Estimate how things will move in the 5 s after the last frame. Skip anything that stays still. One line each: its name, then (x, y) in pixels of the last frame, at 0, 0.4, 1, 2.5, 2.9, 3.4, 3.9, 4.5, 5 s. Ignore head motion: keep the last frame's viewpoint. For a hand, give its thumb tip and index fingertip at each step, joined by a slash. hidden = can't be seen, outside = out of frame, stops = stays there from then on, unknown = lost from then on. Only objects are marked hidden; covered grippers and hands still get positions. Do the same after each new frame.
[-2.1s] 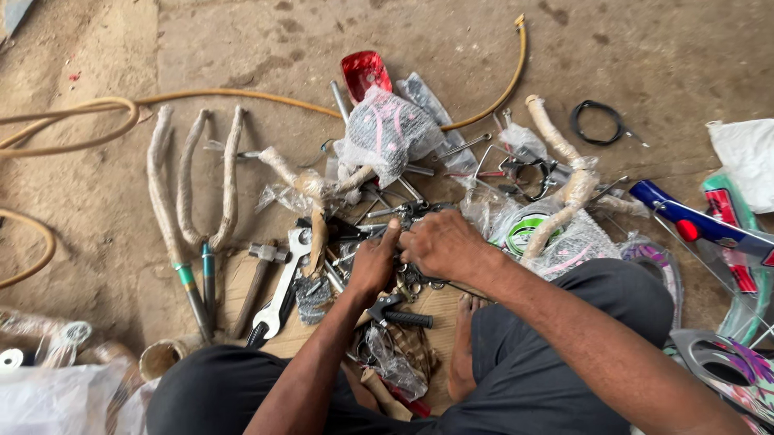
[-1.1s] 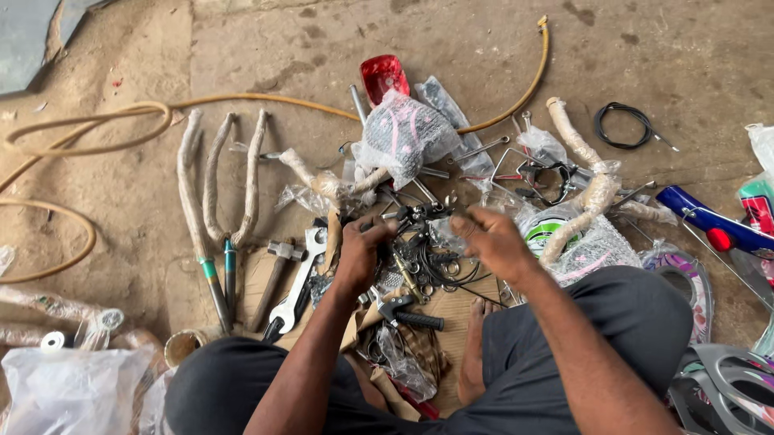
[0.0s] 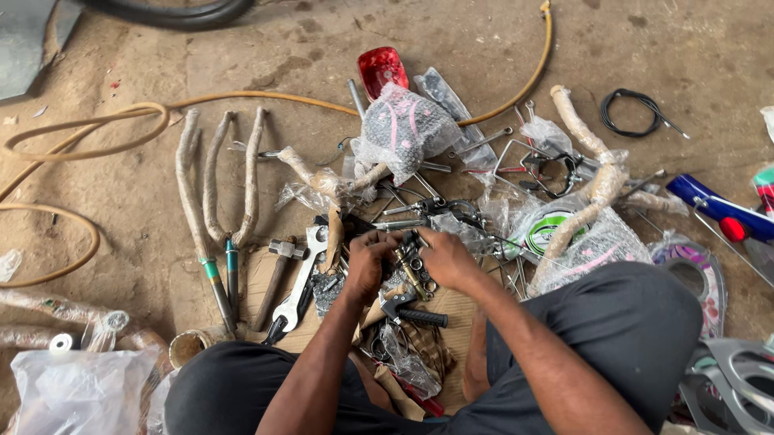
small silver wrench: (422, 239) hidden hidden (448, 208) (460, 207) (449, 212) (441, 208) (434, 211) (432, 209)
black brake caliper: (402, 242) (396, 214) (410, 225) (429, 247) (434, 238) (424, 241) (416, 233) (412, 245) (412, 243)
left hand: (391, 252)/(396, 245) (390, 233)/(395, 198) (399, 249)/(398, 213) (423, 258)/(440, 257) (418, 247)/(420, 213) (413, 241)/(413, 214) (403, 230)/(407, 223) (419, 251)/(424, 243) (418, 252)/(417, 238)
right hand: (428, 255)/(428, 233) (420, 228)/(420, 200) (425, 234)/(425, 200) (442, 223)/(435, 221) (455, 222)/(445, 219) (440, 227)/(434, 221) (432, 223)/(425, 220) (426, 227)/(420, 223) (424, 221)/(417, 220)

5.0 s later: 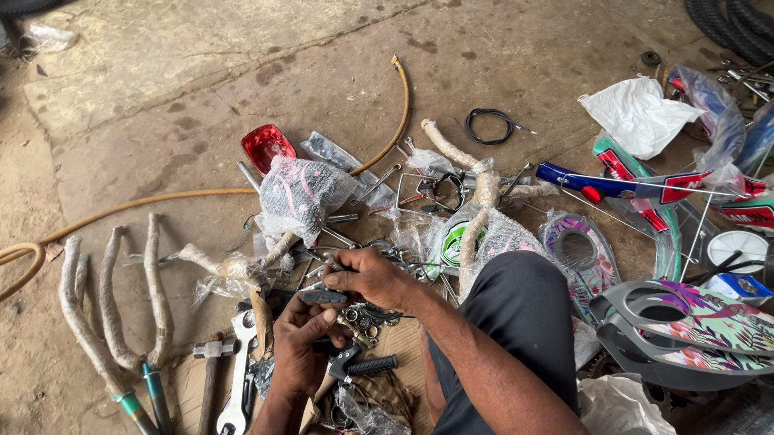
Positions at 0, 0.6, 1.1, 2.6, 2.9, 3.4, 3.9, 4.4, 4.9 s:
small silver wrench: (334, 265) (352, 263) (367, 261) hidden hidden hidden (392, 239) (335, 267) (413, 207)
black brake caliper: (324, 303) (326, 305) (320, 295) (350, 277) (339, 297) (328, 293) (329, 280) (334, 293) (433, 184)
left hand: (330, 310)/(329, 296) (333, 312)/(337, 300) (323, 303)/(319, 291) (359, 292)/(356, 291) (377, 301)/(373, 300) (338, 296)/(332, 312) (331, 274)/(335, 296) (306, 272)/(316, 288) (306, 273)/(302, 279)
right hand: (328, 279)/(324, 280) (325, 281)/(328, 284) (362, 256)/(352, 246) (362, 272)/(352, 261) (318, 282)/(322, 278) (344, 277)/(351, 272) (379, 229)/(373, 221) (332, 281)/(330, 291) (405, 215)/(404, 210)

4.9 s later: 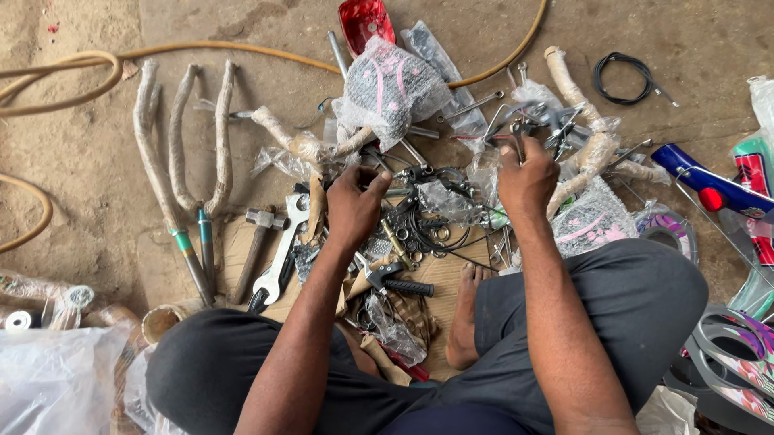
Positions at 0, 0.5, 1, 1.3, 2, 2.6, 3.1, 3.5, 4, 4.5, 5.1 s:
small silver wrench: (519, 141) (441, 173) (466, 158) (485, 148) (537, 119) (414, 182) (407, 190) (433, 227) (417, 210) (422, 203) (455, 170)
black brake caliper: (440, 180) (440, 180) (440, 180) (420, 146) (381, 149) (390, 168) (391, 172) (412, 195) (391, 178) (391, 167) (403, 181)
small clear plastic bag: (445, 202) (445, 202) (435, 212) (450, 174) (505, 147) (476, 170) stops
left hand: (385, 174)/(375, 179) (330, 148)/(332, 156) (356, 155)/(355, 164) (404, 162)/(404, 152) (390, 170)/(382, 164) (400, 186)/(392, 170) (395, 198)/(396, 173) (404, 232)/(417, 201) (390, 213)/(389, 178) (405, 198)/(394, 162) (405, 200)/(394, 190)
right hand: (506, 147)/(505, 142) (441, 189)/(445, 174) (450, 210)/(449, 198) (472, 161)/(463, 150) (510, 129)/(524, 121) (416, 191)/(414, 187) (409, 205)/(408, 213) (441, 228)/(446, 226) (403, 209)/(409, 193) (405, 196)/(416, 184) (434, 174)/(423, 165)

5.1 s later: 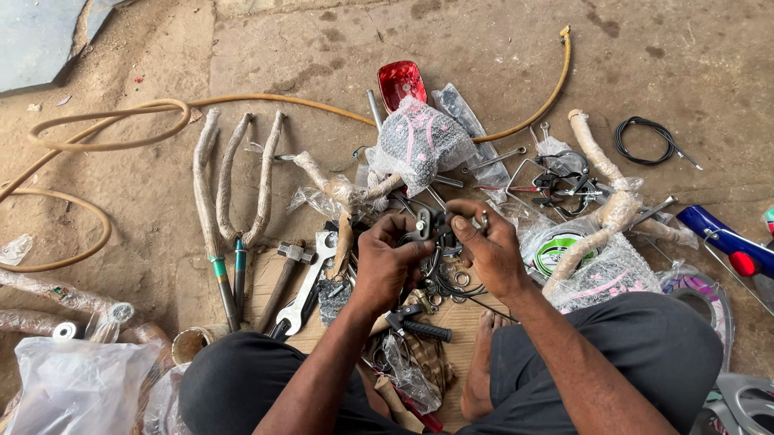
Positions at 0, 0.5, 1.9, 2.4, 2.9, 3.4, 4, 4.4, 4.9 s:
small silver wrench: (478, 222) (460, 231) (459, 228) (459, 225) (448, 233) (436, 241) (423, 245) (431, 244) (454, 239)
black brake caliper: (428, 228) (429, 228) (417, 223) (416, 225) (414, 227) (407, 221) (410, 221) (403, 227) (418, 222)
left hand: (429, 247)/(419, 237) (426, 246)/(427, 226) (394, 207)/(421, 248) (392, 212)/(415, 250) (392, 207)/(419, 240) (375, 201)/(413, 234) (391, 211)/(425, 255) (379, 211)/(420, 233) (405, 209)/(430, 234)
right hand: (458, 225)/(447, 215) (445, 230)/(427, 225) (440, 220)/(437, 216) (426, 226)/(422, 220) (435, 221)/(426, 220) (411, 240)/(426, 209) (425, 230)/(425, 217) (414, 241)/(422, 220) (440, 236)/(446, 222)

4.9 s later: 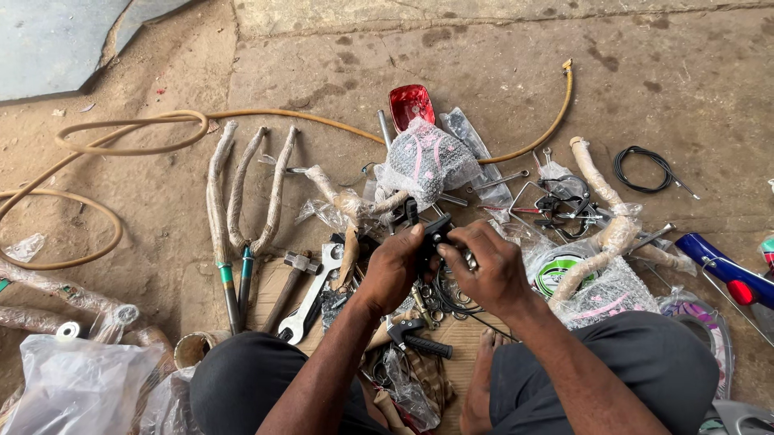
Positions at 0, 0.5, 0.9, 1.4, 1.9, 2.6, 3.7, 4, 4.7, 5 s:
small silver wrench: (460, 253) (448, 256) (441, 260) (436, 260) (475, 235) (456, 249) (448, 229) (444, 227) (426, 256) (418, 254)
black brake caliper: (426, 234) (423, 243) (417, 245) (412, 237) (413, 226) (427, 238) (422, 245) (419, 244) (418, 246) (407, 240)
left hand: (414, 222)/(437, 247) (400, 226)/(425, 256) (399, 231)/(427, 254) (403, 230)/(427, 263) (404, 218)/(433, 246) (424, 233)/(440, 259) (404, 224)/(432, 251) (402, 224)/(431, 251) (402, 234)/(412, 258) (392, 225)/(401, 253)
right hand: (446, 249)/(453, 236) (435, 250)/(446, 239) (429, 257)/(437, 244) (427, 247)/(440, 250) (477, 248)/(470, 230) (455, 253)/(459, 245) (445, 238)/(442, 246) (447, 233)/(445, 235) (434, 257)/(442, 265) (425, 258)/(434, 266)

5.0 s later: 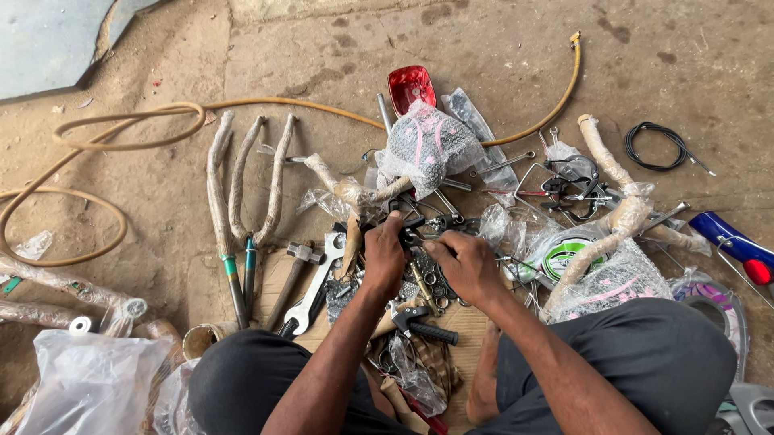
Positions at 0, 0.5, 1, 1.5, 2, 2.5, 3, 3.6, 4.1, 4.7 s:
small silver wrench: (420, 242) (429, 239) (444, 223) (460, 205) (449, 218) (444, 222) (425, 240) (430, 233) (434, 228) (443, 252)
black brake caliper: (409, 227) (420, 229) (403, 234) (426, 231) (419, 232) (417, 238) (406, 229) (399, 211) (407, 257) (422, 237)
left hand: (393, 213)/(403, 240) (405, 214)/(425, 244) (391, 214)/(401, 241) (400, 225)/(402, 241) (406, 234)/(417, 238) (397, 231)/(418, 226) (394, 225)/(411, 231) (399, 207)/(404, 195) (415, 219)/(419, 246) (397, 205)/(431, 226)
right hand: (427, 245)/(437, 253) (436, 241)/(455, 241) (416, 242)/(402, 247) (463, 220)/(451, 206) (453, 232)/(452, 211) (446, 233)/(443, 209) (443, 240)/(433, 207) (415, 217)/(419, 202) (442, 255)/(433, 242) (427, 259)/(426, 249)

